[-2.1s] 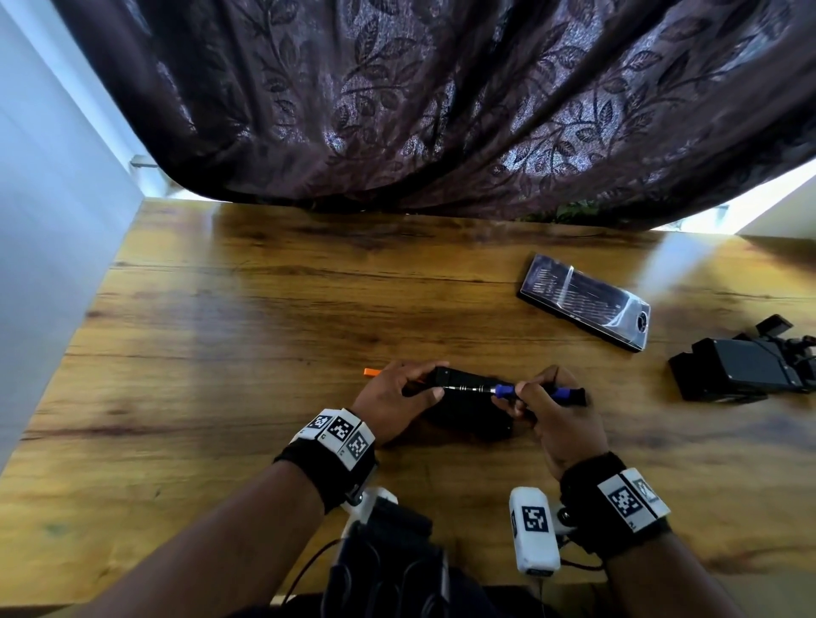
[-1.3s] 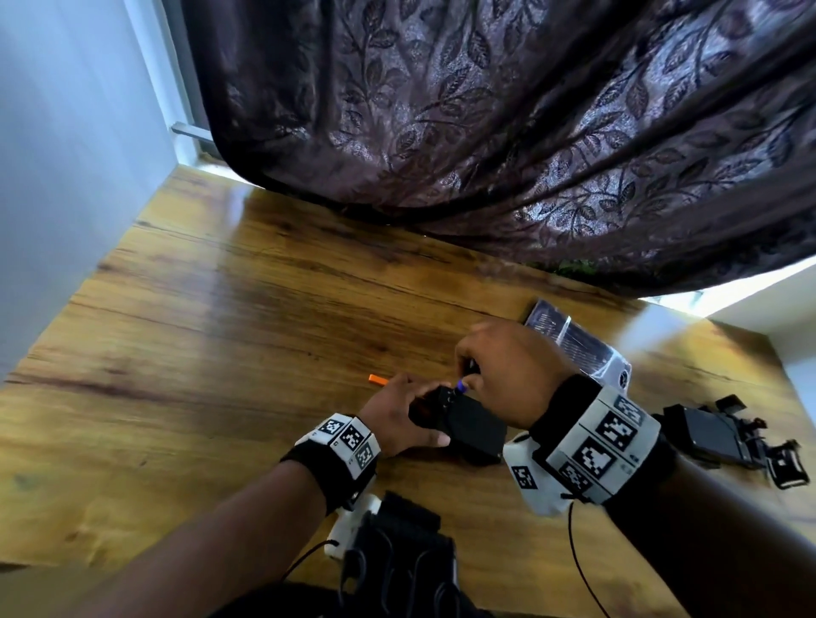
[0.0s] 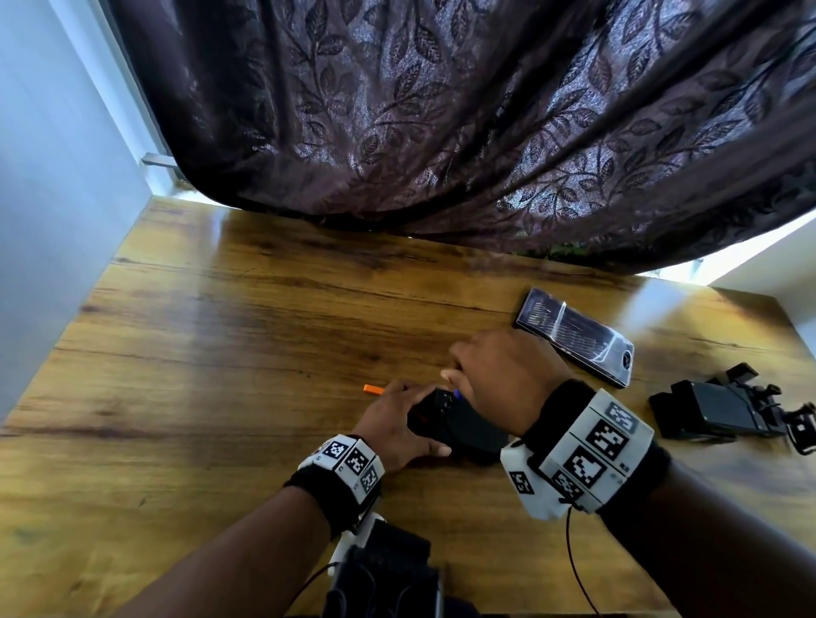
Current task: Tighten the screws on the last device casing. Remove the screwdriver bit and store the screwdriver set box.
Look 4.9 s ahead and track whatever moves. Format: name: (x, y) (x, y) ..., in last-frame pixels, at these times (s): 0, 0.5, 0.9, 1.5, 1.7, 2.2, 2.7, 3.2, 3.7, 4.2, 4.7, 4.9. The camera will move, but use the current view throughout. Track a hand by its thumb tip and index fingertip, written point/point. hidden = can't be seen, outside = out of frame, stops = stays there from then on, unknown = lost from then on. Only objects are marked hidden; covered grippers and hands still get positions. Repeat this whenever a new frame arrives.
black device casing with orange strap: (459, 427) (455, 426) (456, 425) (459, 423) (457, 422) (458, 422) (464, 400) (658, 449) (698, 468) (709, 467) stops
blue and black screwdriver: (458, 392) (466, 391) (473, 390) (483, 388) (479, 400) (489, 399) (602, 393) outside outside (706, 432) (446, 395) (394, 398)
screwdriver set box with clear lid: (575, 336) (575, 336) (575, 336) (575, 336) (575, 336) (575, 336) (575, 336) (575, 336) (575, 336) (575, 336) (563, 326) (553, 327)
small metal screwdriver bit: hidden hidden hidden hidden hidden hidden (512, 366) (770, 398) (808, 438) (657, 404) (440, 329) (389, 330)
left hand: (447, 447)/(435, 379) (449, 446)/(434, 379) (451, 445)/(434, 377) (454, 447)/(436, 381) (454, 448)/(437, 380) (455, 449)/(440, 384) (471, 433)/(445, 371) (669, 487)/(637, 418) (689, 496)/(659, 431) (672, 414)/(667, 408) (435, 339)/(447, 370) (388, 346)/(402, 370)
right hand: (440, 372)/(454, 371) (456, 391)/(454, 381) (460, 384)/(465, 379) (469, 395)/(475, 387) (474, 400)/(475, 389) (486, 393)/(482, 388) (620, 397)/(612, 385) outside/(794, 462) outside (736, 439)/(701, 423) (561, 356)/(570, 300) (549, 365)/(553, 301)

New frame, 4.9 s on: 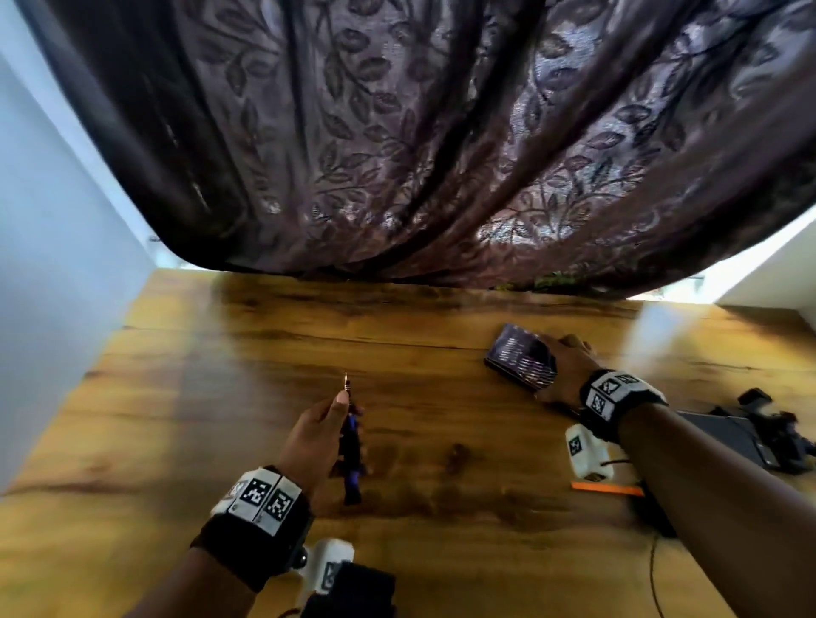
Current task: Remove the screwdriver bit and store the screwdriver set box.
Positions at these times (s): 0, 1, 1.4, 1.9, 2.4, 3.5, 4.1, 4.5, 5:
blue and black screwdriver: (351, 446) (355, 425) (346, 446) (366, 442) (414, 470) (418, 464) (413, 460) (410, 428) (455, 418)
screwdriver set box with clear lid: (533, 361) (450, 456) stops
small metal screwdriver bit: (345, 377) (366, 399) (363, 405) (429, 406) (470, 454) (470, 448) (457, 450) (526, 421) (538, 485)
left hand: (344, 393)/(360, 417) (389, 497)/(362, 391) (357, 462)/(350, 401) (381, 448)/(401, 421) (446, 472)/(449, 449) (443, 467)/(446, 444) (446, 457)/(449, 448) (408, 436)/(430, 403) (462, 428)/(473, 416)
right hand: (527, 402)/(531, 334) (469, 386)/(463, 382) (475, 375)/(473, 368) (453, 421)/(449, 387) (480, 458)/(478, 453) (477, 449)/(478, 451) (467, 450)/(468, 452) (535, 423)/(535, 434) (541, 486)/(543, 497)

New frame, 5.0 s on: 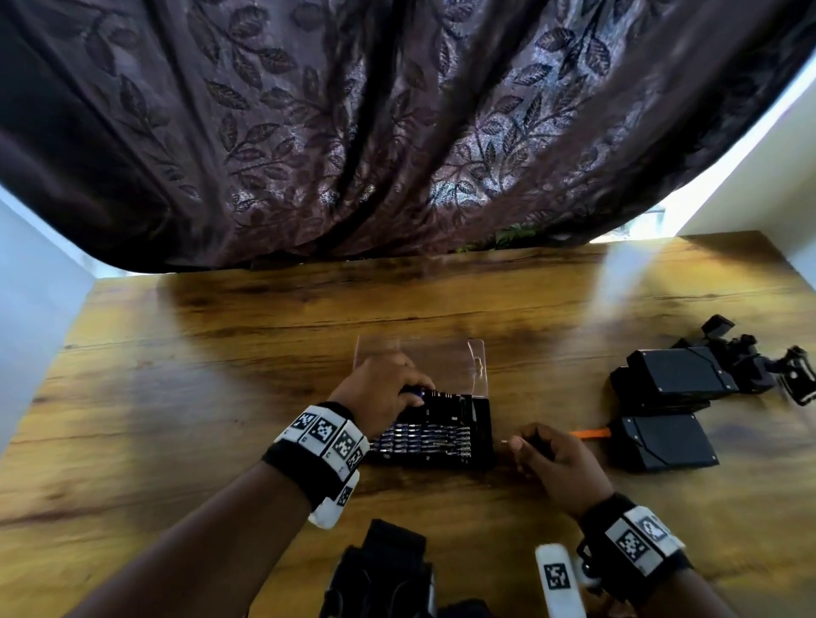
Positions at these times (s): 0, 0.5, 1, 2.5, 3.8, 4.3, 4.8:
small metal screwdriver bit: (506, 442) (504, 438) (505, 435) (464, 449) (454, 451) stops
left hand: (423, 399)/(434, 385) (435, 401)/(440, 387) (418, 396)/(427, 396) (431, 449)/(434, 433) (433, 463)/(427, 457) stops
right hand: (510, 443)/(512, 454) (510, 437)/(511, 443) (510, 435)/(513, 441) (468, 443)/(472, 450) (459, 451)/(461, 450) (462, 446)/(458, 443) (456, 447)/(467, 443)

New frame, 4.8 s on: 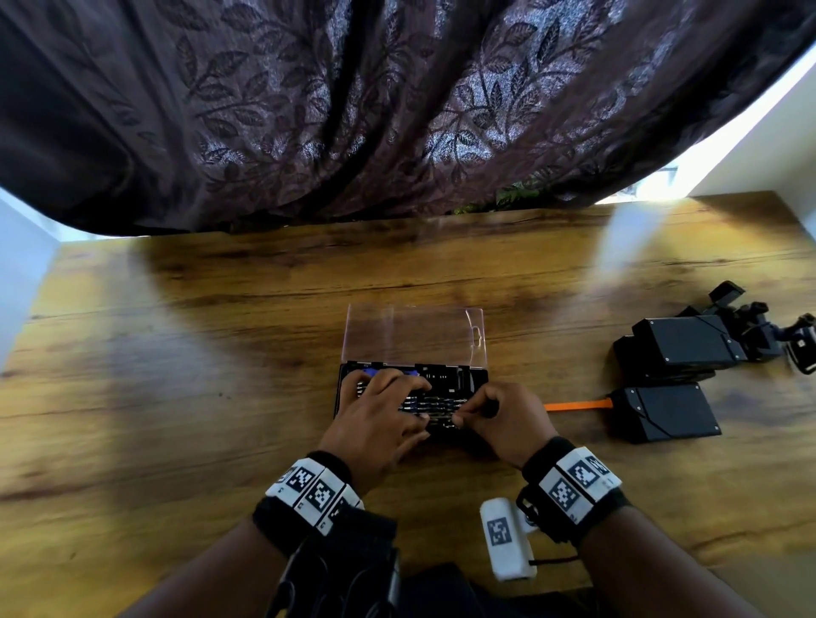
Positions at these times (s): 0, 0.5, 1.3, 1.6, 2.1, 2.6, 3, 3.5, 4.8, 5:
small metal screwdriver bit: (450, 420) (457, 422) (444, 422) (438, 420) (445, 405) (435, 410) (469, 416) (442, 424) (437, 424) (434, 424)
left hand: (428, 437)/(424, 433) (427, 438)/(426, 431) (422, 439)/(427, 422) (427, 426)/(429, 413) (435, 417)/(428, 414) (425, 407)/(420, 401) (392, 417)/(391, 386) (404, 438)/(401, 393) stops
right hand: (453, 419)/(464, 415) (466, 423)/(457, 419) (453, 421)/(451, 415) (450, 422)/(441, 414) (454, 417)/(447, 398) (446, 413)/(446, 412) (477, 420)/(476, 421) (447, 421)/(446, 424) (441, 416)/(446, 420) (437, 419)/(449, 417)

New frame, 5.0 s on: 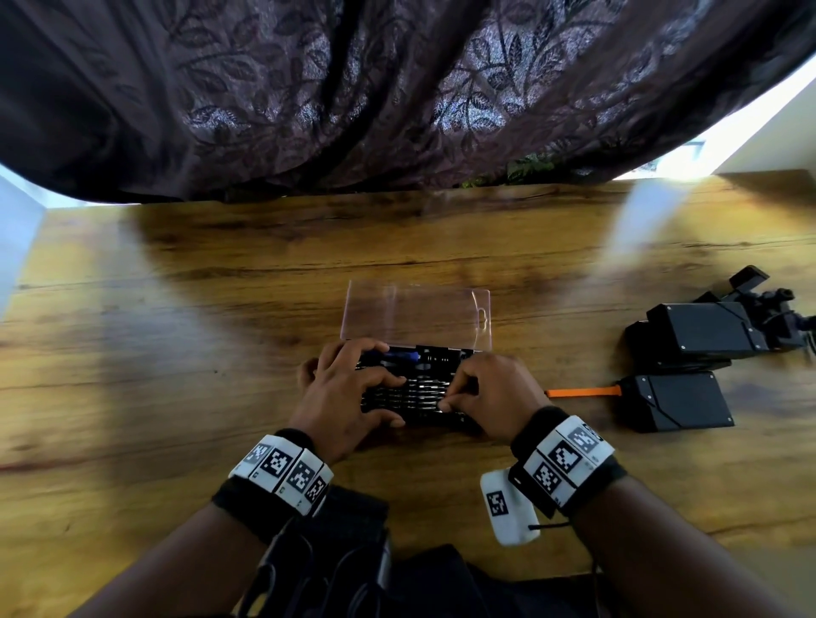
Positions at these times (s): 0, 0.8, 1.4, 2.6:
screwdriver set box with clear lid: (414, 385) (413, 384) (410, 392) (401, 375)
left hand: (404, 419)/(402, 378) (353, 299)/(349, 281) (334, 369)/(330, 352) (367, 403)/(364, 327)
right hand: (439, 402)/(452, 401) (476, 429)/(490, 354) (472, 425)/(504, 335) (432, 400)/(429, 334)

